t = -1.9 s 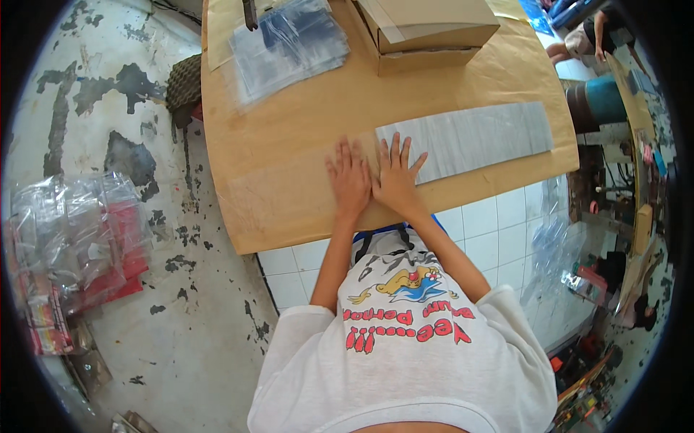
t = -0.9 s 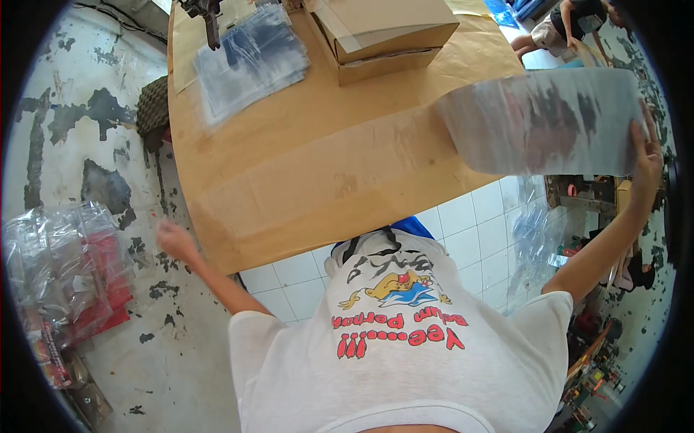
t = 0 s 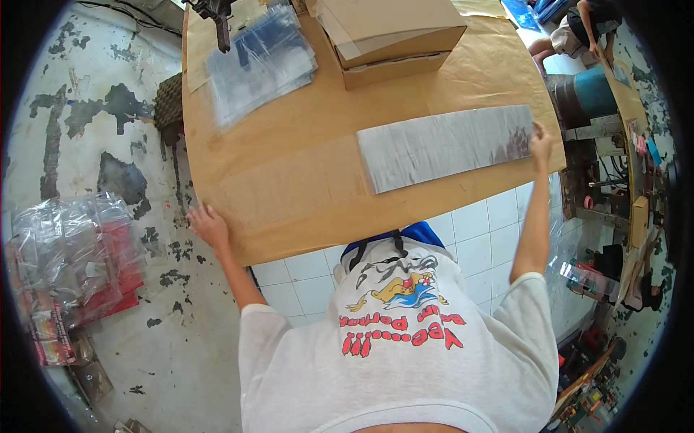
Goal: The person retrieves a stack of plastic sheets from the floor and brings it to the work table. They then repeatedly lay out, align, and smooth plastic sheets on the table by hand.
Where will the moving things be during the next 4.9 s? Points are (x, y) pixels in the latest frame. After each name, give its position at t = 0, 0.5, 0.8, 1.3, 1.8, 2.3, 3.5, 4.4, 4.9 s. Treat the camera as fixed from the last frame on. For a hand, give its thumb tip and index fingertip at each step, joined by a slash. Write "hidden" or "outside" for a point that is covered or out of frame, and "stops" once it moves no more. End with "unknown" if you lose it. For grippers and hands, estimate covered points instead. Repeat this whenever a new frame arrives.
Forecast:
stack of long translucent plastic sheets: (434, 148) (426, 146) (446, 137) (524, 116) (450, 143) (449, 143) (428, 157) (399, 168) (397, 164)
left hand: (210, 206)/(198, 202) (345, 165)/(332, 145) (320, 168)/(304, 150) (194, 200)/(190, 196) (323, 177)/(299, 160) (291, 181)/(265, 175) (219, 211)/(214, 208) (312, 191)/(305, 174) (281, 198)/(263, 184)
right hand: (532, 131)/(532, 120) (366, 163)/(375, 140) (402, 140)/(403, 122) (640, 107)/(636, 100) (541, 121)/(545, 116) (367, 177)/(377, 147) (599, 102)/(609, 75) (328, 203)/(325, 174) (394, 162)/(376, 151)

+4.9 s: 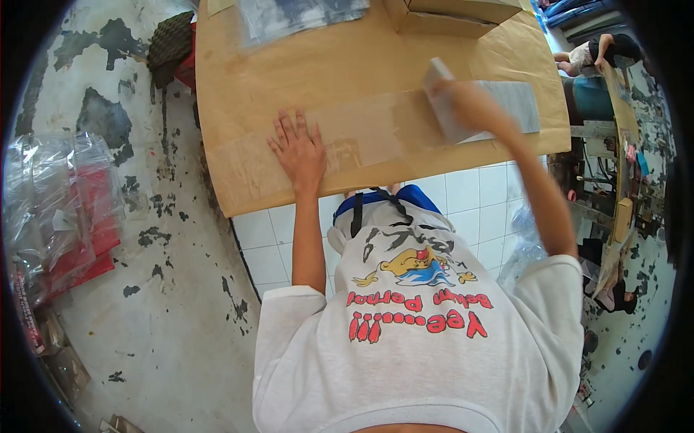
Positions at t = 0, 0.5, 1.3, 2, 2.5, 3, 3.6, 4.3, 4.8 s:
stack of long translucent plastic sheets: (461, 110) (568, 93) (466, 108) (519, 88) (540, 73) (441, 111) (461, 107) (559, 92) (466, 109)
left hand: (317, 126)/(299, 108) (166, 176)/(159, 180) (343, 113)/(320, 95) (339, 111)/(304, 92) (192, 149)/(189, 150) unknown

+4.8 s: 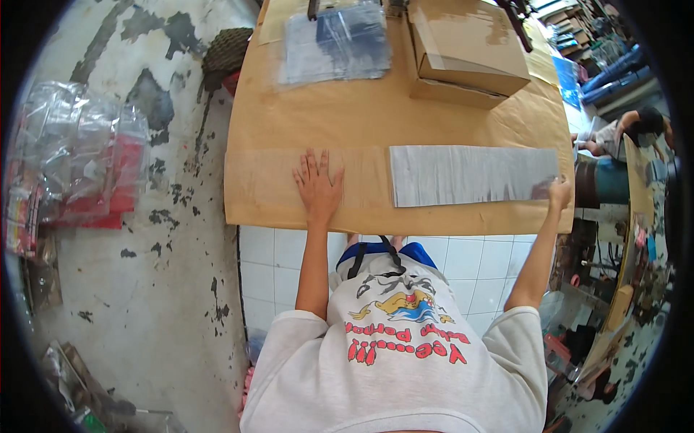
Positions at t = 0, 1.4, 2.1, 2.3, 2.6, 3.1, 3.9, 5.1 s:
stack of long translucent plastic sheets: (461, 175) (522, 173) (451, 173) (449, 172) (459, 162) (520, 166) (454, 179) (472, 177)
left hand: (341, 172)/(324, 151) (188, 197)/(182, 197) (358, 176)/(345, 157) (357, 175)/(349, 155) (351, 172)/(342, 152) (179, 193)/(177, 194) (363, 178)/(346, 158) (204, 158)/(200, 153)

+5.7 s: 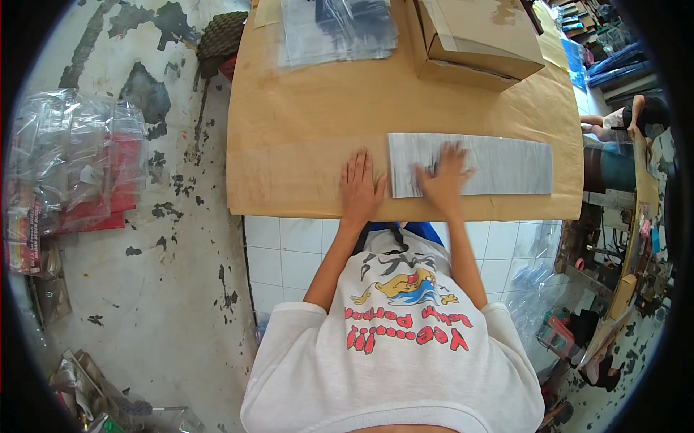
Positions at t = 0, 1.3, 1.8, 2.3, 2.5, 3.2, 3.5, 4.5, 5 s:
stack of long translucent plastic sheets: (461, 166) (534, 168) (471, 159) (430, 164) (430, 167) (434, 167) (423, 165) (424, 161) (485, 155)
left hand: (384, 178)/(369, 154) (371, 173)/(350, 146) (201, 170)/(197, 166) (287, 160)/(269, 148) (287, 170)/(268, 158) (307, 171)/(269, 158) (295, 168)/(254, 150) (339, 179)/(324, 159) (336, 174)/(314, 157)
right hand: (431, 166)/(456, 147) (627, 154)/(629, 144) unknown

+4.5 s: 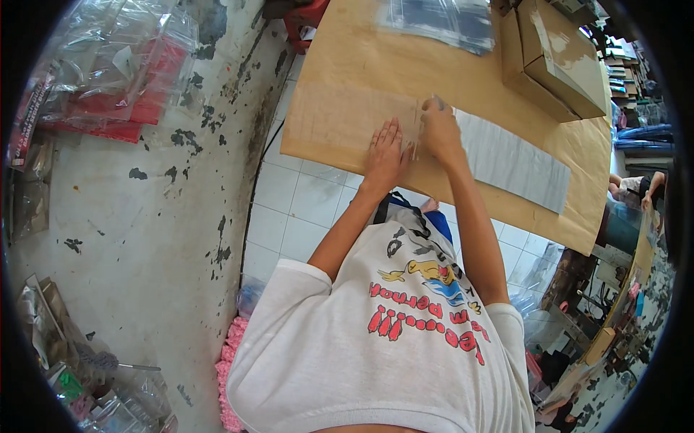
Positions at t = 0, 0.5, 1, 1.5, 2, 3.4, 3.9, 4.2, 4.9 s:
stack of long translucent plastic sheets: (493, 155) (559, 163) (547, 148) (507, 155) (512, 160) (523, 155) (537, 160) (552, 150) (560, 179)
left hand: (408, 148)/(399, 124) (407, 142)/(388, 119) (253, 96)/(244, 105) (427, 141)/(418, 126) (454, 134)/(442, 143) (436, 142)/(427, 127) (481, 136)/(467, 141) (470, 156)/(467, 131) (311, 86)/(302, 84)
right hand: (427, 124)/(430, 106) (616, 172)/(626, 154) unknown

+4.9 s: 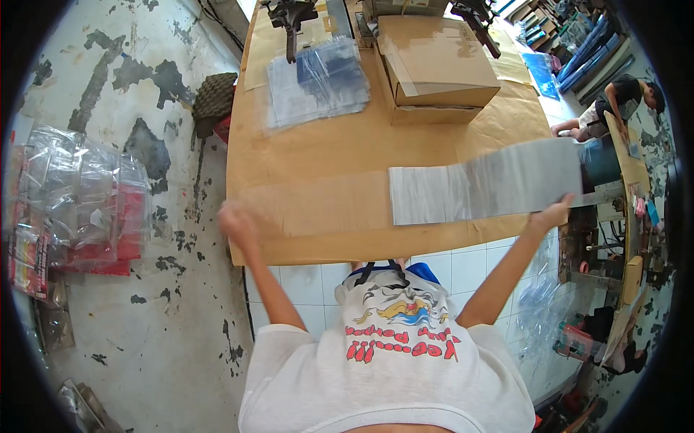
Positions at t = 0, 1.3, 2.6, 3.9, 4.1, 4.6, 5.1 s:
stack of long translucent plastic sheets: (472, 189) (460, 181) (451, 192) (509, 192) (477, 190) (441, 194) (438, 194)
left hand: (236, 206)/(232, 204) (377, 210)/(371, 191) (325, 222)/(318, 210) (210, 217)/(201, 216) (220, 211)/(217, 211) (365, 223)/(360, 210) (359, 214)/(358, 200)
right hand: (576, 193)/(567, 185) (450, 207)/(444, 188) (524, 190)/(528, 198) (662, 233)/(664, 218) (605, 209)/(598, 199) (516, 196)/(527, 201) (368, 218)/(389, 188)

